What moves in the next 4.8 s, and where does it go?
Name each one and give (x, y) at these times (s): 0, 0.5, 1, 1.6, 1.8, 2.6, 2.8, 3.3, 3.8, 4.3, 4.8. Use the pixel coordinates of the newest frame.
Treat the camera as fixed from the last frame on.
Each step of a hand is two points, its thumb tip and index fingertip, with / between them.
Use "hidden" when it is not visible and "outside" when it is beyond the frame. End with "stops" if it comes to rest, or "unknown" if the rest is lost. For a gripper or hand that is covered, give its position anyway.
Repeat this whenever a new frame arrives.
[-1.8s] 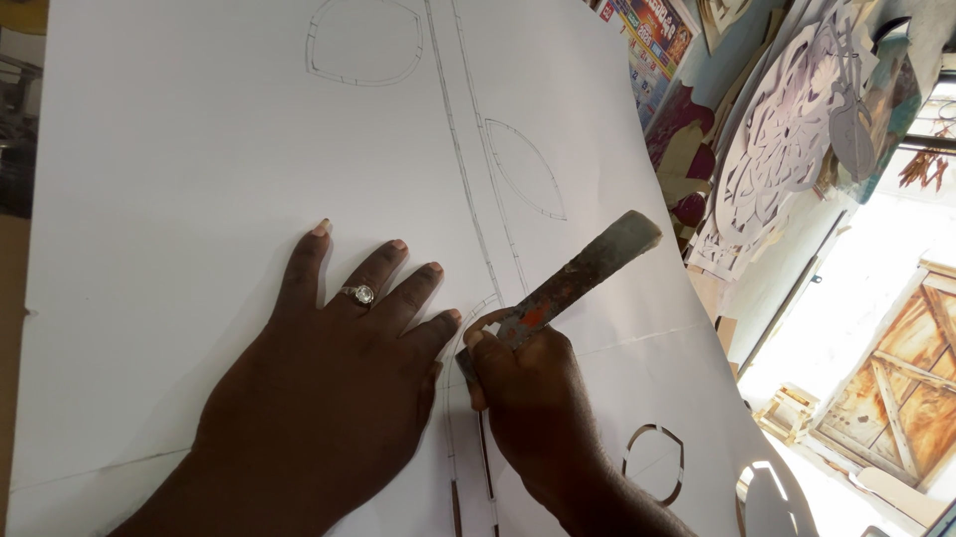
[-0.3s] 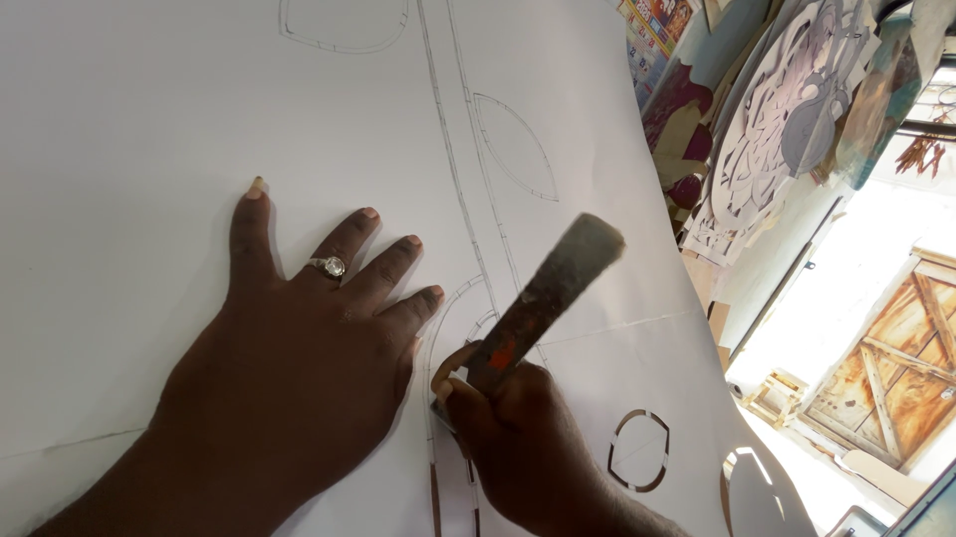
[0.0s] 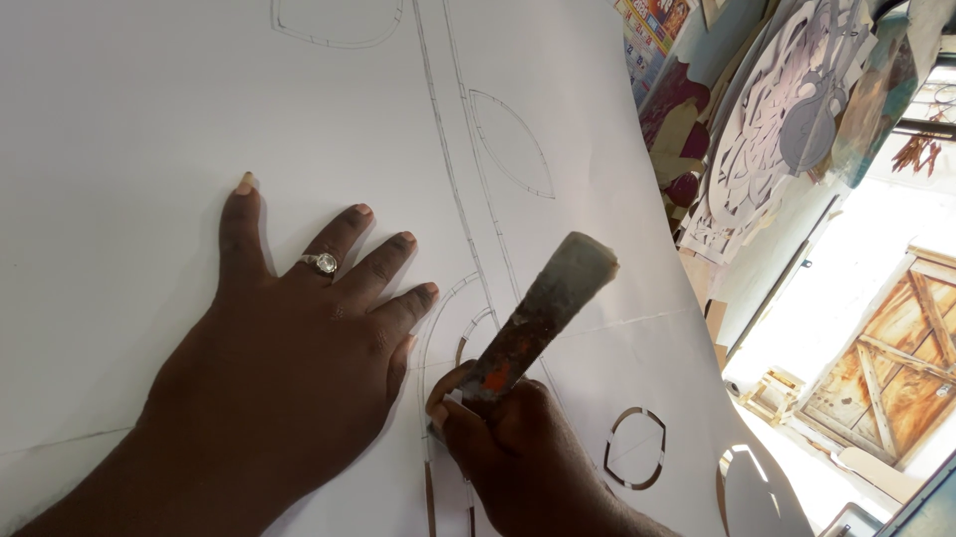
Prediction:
flat metal cutting blade with orange spot: (535, 321) (577, 322) (579, 266) (559, 253) (544, 257) (519, 294) (522, 313) (578, 290) (574, 260) (571, 252) (562, 248)
right hand: (449, 415)/(454, 433) (454, 392)/(451, 403) (488, 288)/(468, 303) (470, 297)/(470, 341) (459, 308)/(465, 355) (446, 385)/(456, 407) (451, 401)/(454, 415) (461, 362)/(459, 382) (488, 280)/(469, 284) (482, 278)/(464, 289) (476, 292)/(458, 312)

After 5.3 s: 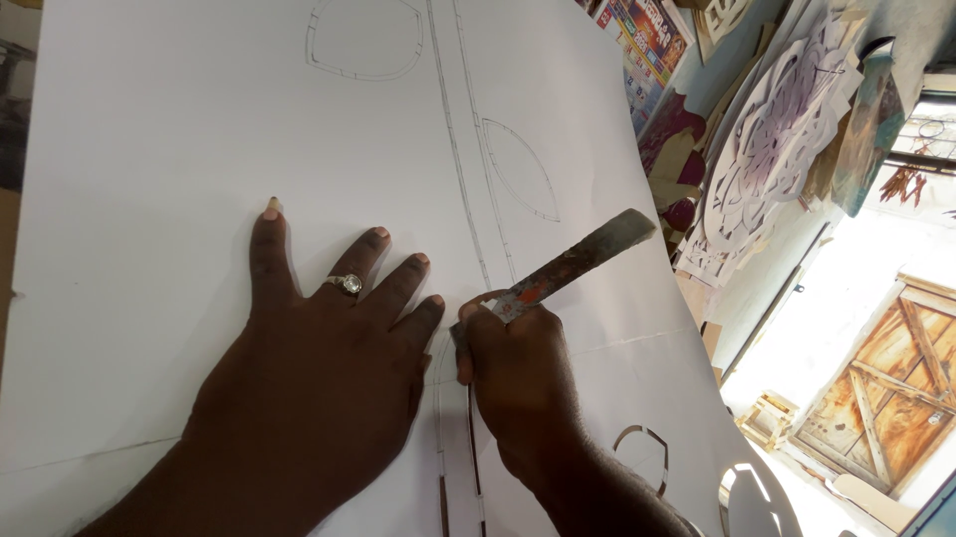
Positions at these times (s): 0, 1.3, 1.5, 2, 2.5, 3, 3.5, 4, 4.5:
flat metal cutting blade with orange spot: (557, 273) (535, 283) (532, 286) (530, 305) (529, 325) (533, 351) (576, 290) (575, 286) (570, 281)
right hand: (475, 316)/(473, 361) (448, 345)/(463, 396) (447, 355)/(458, 401) (443, 374)/(456, 419) (451, 417)/(459, 433) (452, 446)/(452, 460) (484, 330)/(478, 342) (493, 297)/(478, 304) (489, 296)/(475, 303)

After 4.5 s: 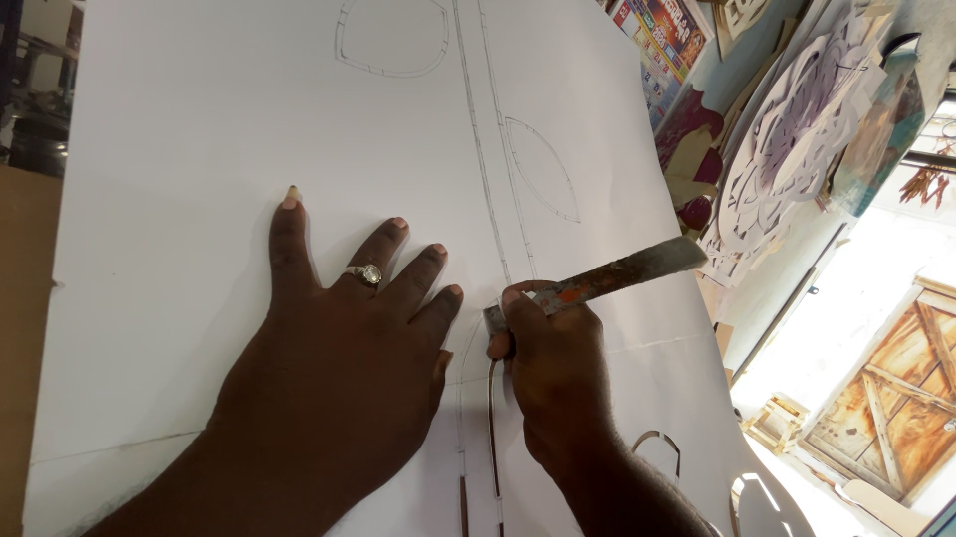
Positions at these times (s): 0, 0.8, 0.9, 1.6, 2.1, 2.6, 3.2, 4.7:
flat metal cutting blade with orange spot: (596, 282) (566, 296) (561, 300) (584, 315) (578, 301) (568, 292) (591, 326) (642, 368)
left hand: (439, 357)/(436, 294) (438, 355)/(438, 290) (437, 351)/(439, 289) (440, 355)/(439, 293) (438, 353)/(437, 292) (443, 353)/(442, 290) (440, 354)/(438, 294) (466, 388)/(472, 324)
right hand: (513, 294)/(498, 301) (478, 349)/(471, 367) (476, 359)/(472, 382) (485, 367)/(479, 381) (485, 342)/(476, 369) (489, 342)/(481, 367) (497, 358)/(491, 371) (534, 372)/(519, 360)

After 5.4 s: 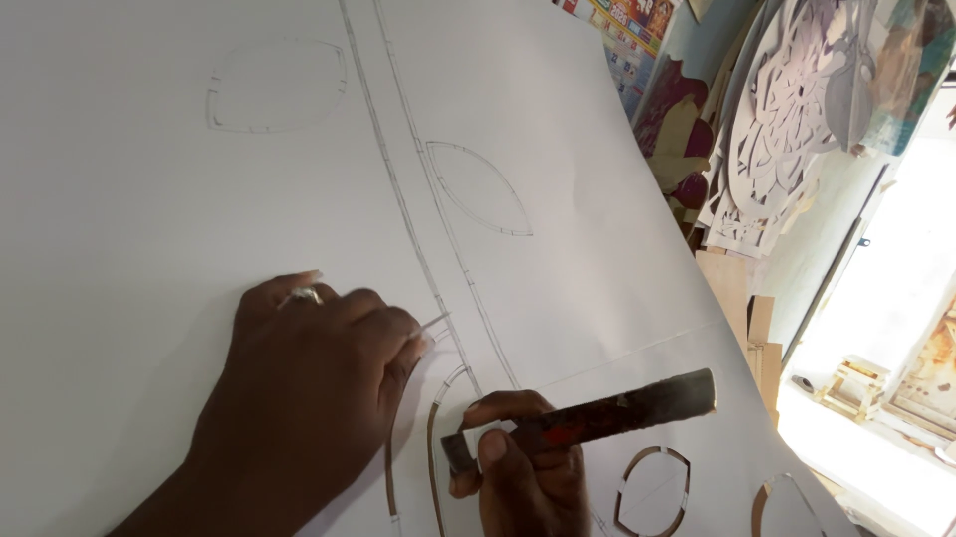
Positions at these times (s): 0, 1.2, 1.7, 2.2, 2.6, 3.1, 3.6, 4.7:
flat metal cutting blade with orange spot: (586, 421) (594, 366) (596, 356) (586, 311) (557, 309) (548, 269) (546, 242) (459, 211)
left hand: (406, 346)/(389, 361) (169, 157)/(219, 190) (331, 270)/(311, 243) (395, 423)/(387, 352) (409, 463)/(401, 371) (412, 402)/(388, 311) (415, 407)/(395, 316) (410, 409)/(396, 318)
right hand: (497, 426)/(481, 413) (512, 357)/(499, 361) (517, 349)/(497, 341) (504, 331)/(490, 336) (465, 347)/(457, 352) (457, 299)/(450, 309) (465, 273)/(457, 283) (422, 293)/(430, 291)

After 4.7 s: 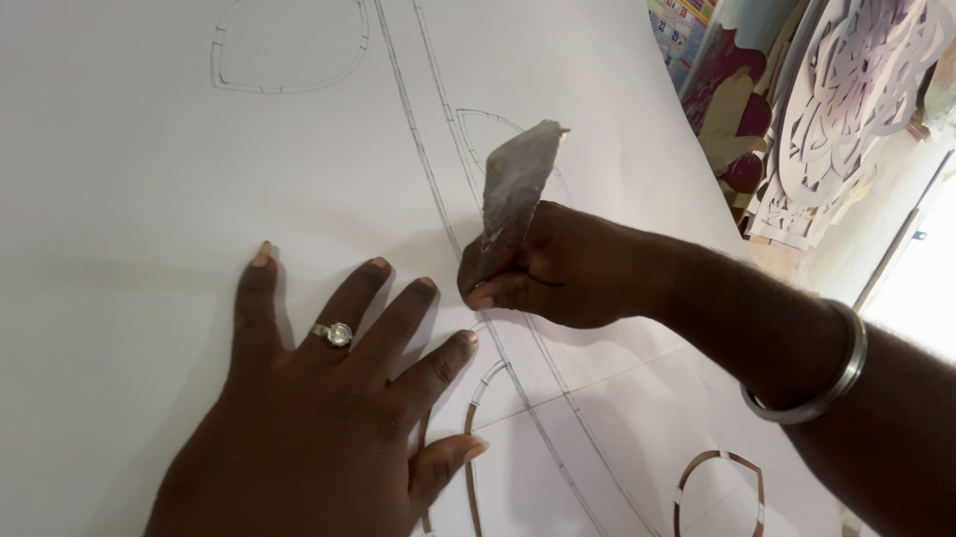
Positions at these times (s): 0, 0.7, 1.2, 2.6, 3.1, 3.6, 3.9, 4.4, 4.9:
flat metal cutting blade with orange spot: (511, 209) (555, 159) (543, 188) (461, 192) (633, 310) (640, 339) (643, 344) (644, 348) (674, 359)
left hand: (468, 445)/(446, 336) (468, 450)/(444, 342) (470, 453)/(448, 344) (470, 456)/(447, 346) (480, 499)/(470, 380) (488, 501)/(474, 390) (491, 514)/(479, 401) outside/(490, 425) outside/(492, 427)
right hand: (473, 305)/(479, 301) (484, 289)/(487, 290) (478, 280)/(478, 279) (464, 284)/(489, 278) (549, 379)/(546, 385) (553, 414)/(552, 408) (549, 423)/(549, 413) (543, 422)/(551, 416) (564, 423)/(563, 417)

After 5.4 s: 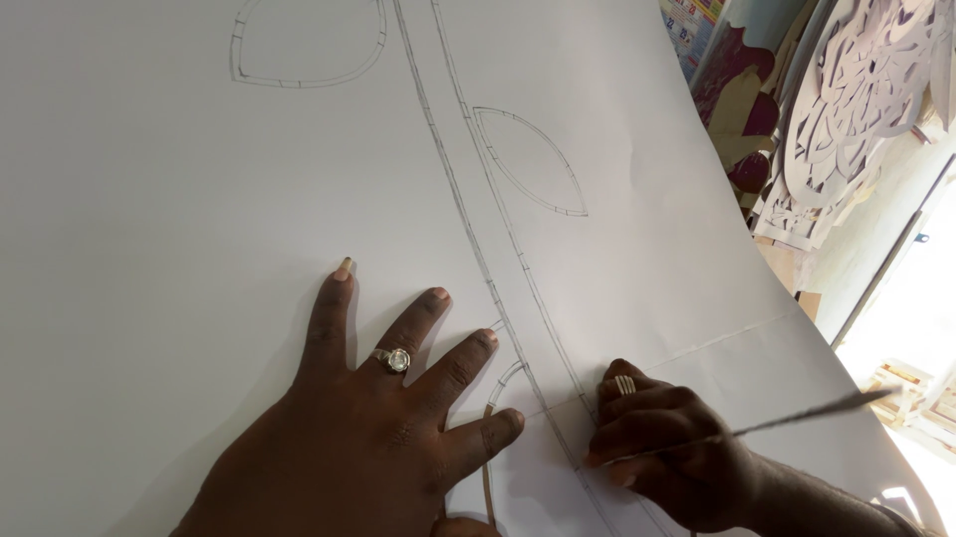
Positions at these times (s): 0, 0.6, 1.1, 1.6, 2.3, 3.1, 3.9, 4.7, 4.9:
flat metal cutting blade with orange spot: (732, 433) (723, 475) (701, 505) (759, 438) (764, 472) (764, 411) (678, 298) (620, 252) (623, 260)
left hand: (502, 536)/(511, 415) outside/(500, 409) outside/(512, 405) outside/(518, 410) outside/(513, 408) outside/(518, 414) outside/(517, 414) (532, 523)/(499, 386) (532, 513)/(499, 386)
right hand: (613, 478)/(598, 457) (590, 489)/(591, 466) (620, 480)/(594, 463) (645, 490)/(647, 478) (631, 505)/(623, 481) (641, 506)/(641, 487) (570, 346)/(560, 362) (536, 325)/(540, 347) (539, 340)/(539, 359)

